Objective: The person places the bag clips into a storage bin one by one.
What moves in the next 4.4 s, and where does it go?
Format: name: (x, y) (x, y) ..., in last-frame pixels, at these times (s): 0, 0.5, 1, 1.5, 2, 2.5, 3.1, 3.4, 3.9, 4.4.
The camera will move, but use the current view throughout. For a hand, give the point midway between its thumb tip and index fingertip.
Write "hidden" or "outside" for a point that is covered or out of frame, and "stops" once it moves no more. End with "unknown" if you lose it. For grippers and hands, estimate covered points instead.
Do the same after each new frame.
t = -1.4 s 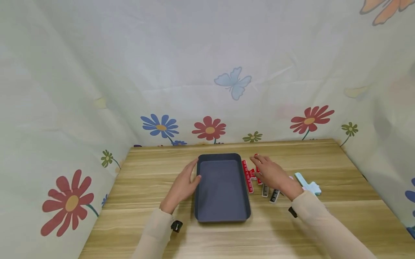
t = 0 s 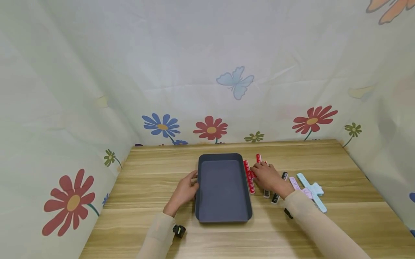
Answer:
red bag clip: (250, 176) (250, 174) (251, 173) (253, 171) (252, 168) (245, 166) (234, 164) (230, 164) (221, 164) (216, 166)
right hand: (246, 172) (246, 172) (247, 170) (250, 168) (249, 164) (241, 163) (232, 161) (228, 161) (220, 161) (214, 164)

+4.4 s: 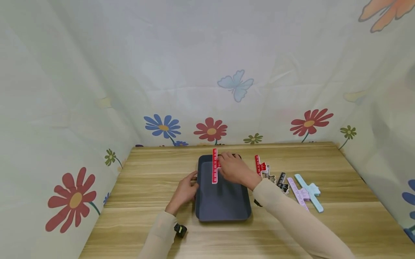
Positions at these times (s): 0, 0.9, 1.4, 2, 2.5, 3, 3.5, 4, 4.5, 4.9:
red bag clip: (216, 165) (209, 172) (206, 176) stops
right hand: (214, 163) (207, 168) (204, 171) (202, 172) (203, 173) (205, 172) (209, 168) (217, 162) (225, 160) (232, 159)

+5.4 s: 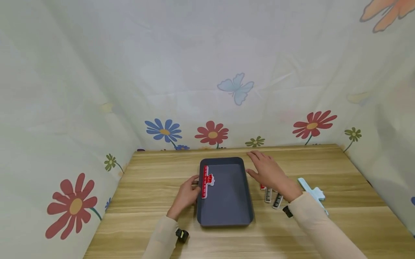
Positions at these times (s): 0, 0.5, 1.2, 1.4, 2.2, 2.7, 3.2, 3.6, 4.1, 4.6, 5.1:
red bag clip: (263, 185) (263, 185) (263, 185) (263, 185) (261, 173) (260, 174) (256, 174) (253, 175) (254, 172) (251, 168) (244, 169)
right hand: (242, 160) (250, 163) (259, 167) (259, 168) (258, 169) (256, 170) (255, 171) (253, 171) (253, 168) (252, 165) (245, 165)

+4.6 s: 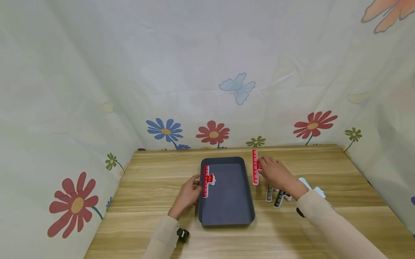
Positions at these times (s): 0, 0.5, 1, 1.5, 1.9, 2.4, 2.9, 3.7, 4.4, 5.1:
red bag clip: (256, 167) (250, 167) (237, 170) (232, 170) (227, 173) (226, 175) (222, 178) (217, 179) stops
right hand: (253, 165) (247, 165) (235, 166) (229, 168) (225, 171) (223, 172) (218, 174) (214, 174) stops

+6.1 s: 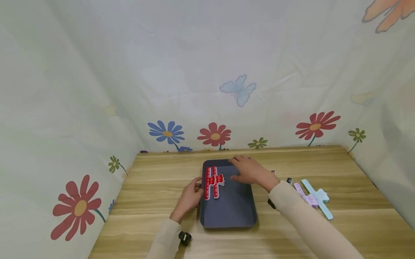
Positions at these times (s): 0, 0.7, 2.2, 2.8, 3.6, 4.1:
translucent gray bag clip: (274, 173) (274, 173) (274, 173) (274, 173) (266, 183) (265, 182)
right hand: (225, 168) (240, 162) (268, 177) (271, 183) (269, 184) (268, 180)

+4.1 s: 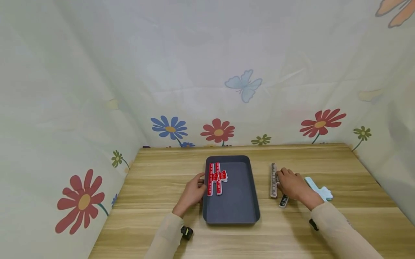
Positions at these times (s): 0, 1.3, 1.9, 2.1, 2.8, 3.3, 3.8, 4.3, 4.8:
translucent gray bag clip: (274, 180) (268, 169) (263, 168) (261, 168) (251, 169) (243, 170) (237, 173) (235, 178) (231, 180)
right hand: (271, 178) (264, 166) (260, 166) (258, 166) (248, 166) (241, 166) (236, 169) (233, 173) (229, 176)

